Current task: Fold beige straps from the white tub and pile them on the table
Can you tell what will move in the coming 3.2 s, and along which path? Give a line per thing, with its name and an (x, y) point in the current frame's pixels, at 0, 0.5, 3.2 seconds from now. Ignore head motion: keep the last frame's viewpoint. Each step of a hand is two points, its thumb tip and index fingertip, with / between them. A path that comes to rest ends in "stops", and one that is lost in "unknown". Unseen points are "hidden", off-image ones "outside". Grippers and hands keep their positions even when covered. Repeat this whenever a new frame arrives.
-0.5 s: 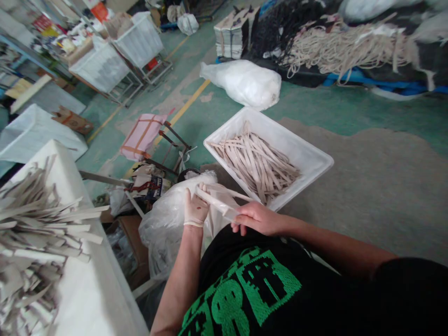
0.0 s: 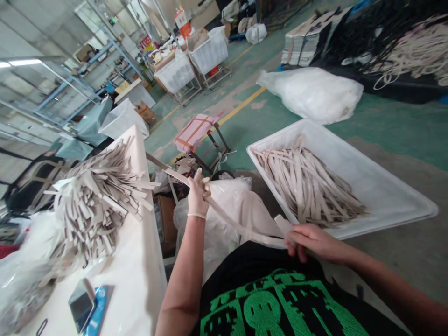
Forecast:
single beige strap: (231, 224) (244, 208) hidden
left hand: (190, 175)/(201, 171) (255, 218)/(262, 225) (129, 207)/(132, 211)
right hand: (284, 233)/(288, 247) (249, 202)/(253, 206) unknown

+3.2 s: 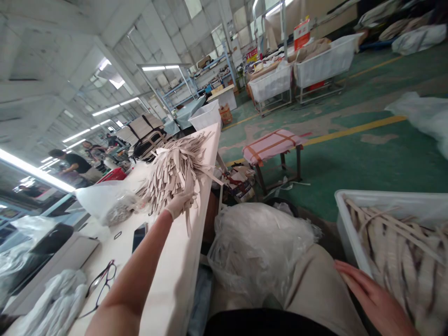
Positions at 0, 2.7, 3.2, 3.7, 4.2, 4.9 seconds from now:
bunch of beige straps: (188, 194) (312, 294) (321, 295) (352, 321) (322, 316) (292, 278)
left hand: (195, 192)/(194, 196) outside (292, 259)/(336, 274) (295, 243)/(299, 238) (328, 319)/(337, 321) (297, 289)/(293, 292)

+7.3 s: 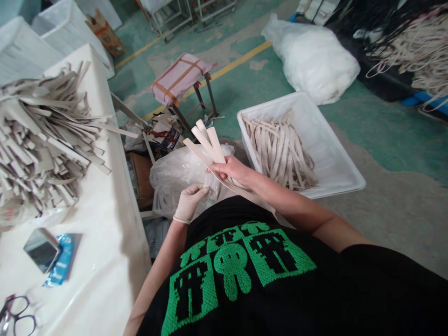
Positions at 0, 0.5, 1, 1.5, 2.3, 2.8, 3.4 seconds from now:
bunch of beige straps: (216, 157) (240, 98) (269, 80) (260, 89) (252, 91) (270, 114) (229, 169)
clear plastic sleeve: (210, 182) (214, 154) (214, 149) (218, 152) (218, 161) (217, 145) hidden
left hand: (210, 188)/(209, 190) (206, 190)/(205, 194) (190, 190)/(193, 199) (199, 201)/(198, 201) (207, 214)/(208, 214) (158, 158)/(163, 167) (186, 161)/(189, 166)
right hand: (208, 168)/(209, 173) (220, 109)/(223, 116) (251, 79)/(249, 93) (242, 85)/(240, 98) (238, 91)/(236, 100) (254, 125)/(259, 131) (227, 185)/(236, 193)

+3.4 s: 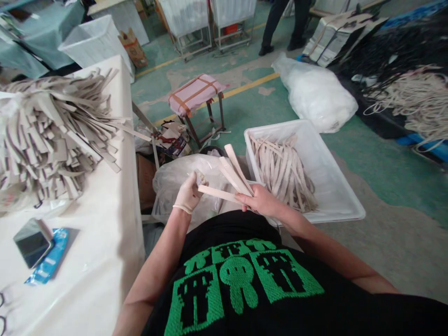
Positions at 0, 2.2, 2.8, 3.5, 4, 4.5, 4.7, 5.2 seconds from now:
bunch of beige straps: (238, 182) (250, 165) (238, 181) (236, 189) (245, 180) (221, 181) (246, 181) (300, 205)
right hand: (235, 198)/(243, 207) (251, 188)/(250, 190) (240, 190)/(242, 194) (240, 198)/(241, 201) (248, 195)/(241, 194) (230, 188)/(228, 182) (240, 188)/(241, 190) (280, 223)/(282, 229)

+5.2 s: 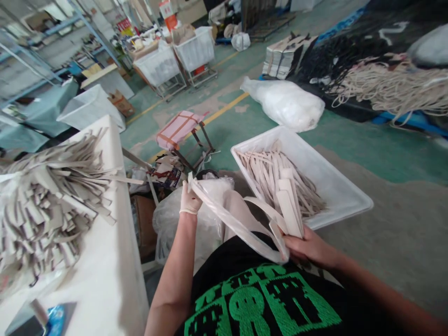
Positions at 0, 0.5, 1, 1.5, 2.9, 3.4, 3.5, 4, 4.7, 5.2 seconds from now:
bunch of beige straps: (290, 217) (253, 182) (242, 176) (313, 172) hidden (243, 218) (249, 214) (244, 209) (211, 209) (193, 224)
left hand: (184, 182)/(193, 176) (216, 210)/(222, 208) unknown
right hand: (277, 241)/(283, 246) (242, 198)/(236, 197) (241, 201)/(245, 198) (290, 187)/(292, 186) unknown

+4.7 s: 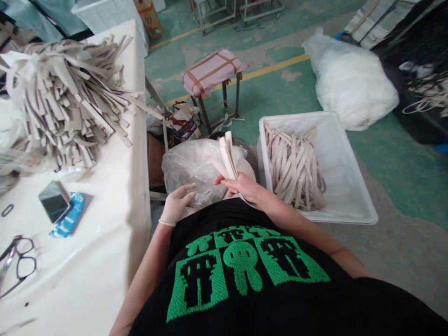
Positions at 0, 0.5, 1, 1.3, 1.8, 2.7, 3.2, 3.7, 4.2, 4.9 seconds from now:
bunch of beige straps: (230, 166) (207, 173) (227, 159) (230, 159) (232, 158) (254, 163) (286, 193) (256, 200) (255, 186) (240, 179)
clear plastic sleeve: hidden (201, 188) (210, 184) (207, 180) (224, 188) (227, 179) hidden hidden hidden hidden
left hand: (197, 193)/(196, 186) (202, 190)/(203, 186) (201, 187)/(203, 179) (196, 183)/(194, 168) (222, 187)/(224, 190) (211, 173)/(212, 177) (201, 163)/(206, 164) (199, 157)/(204, 159) (204, 163)/(211, 163) (220, 167)/(225, 171)
right hand: (219, 184)/(216, 183) (203, 195)/(205, 190) (219, 180)/(218, 178) (222, 178)/(222, 176) (220, 178)/(219, 173) (242, 176)/(235, 171) (264, 210)/(250, 206) (251, 213)/(250, 221) (247, 195)/(252, 208) (238, 189)/(240, 199)

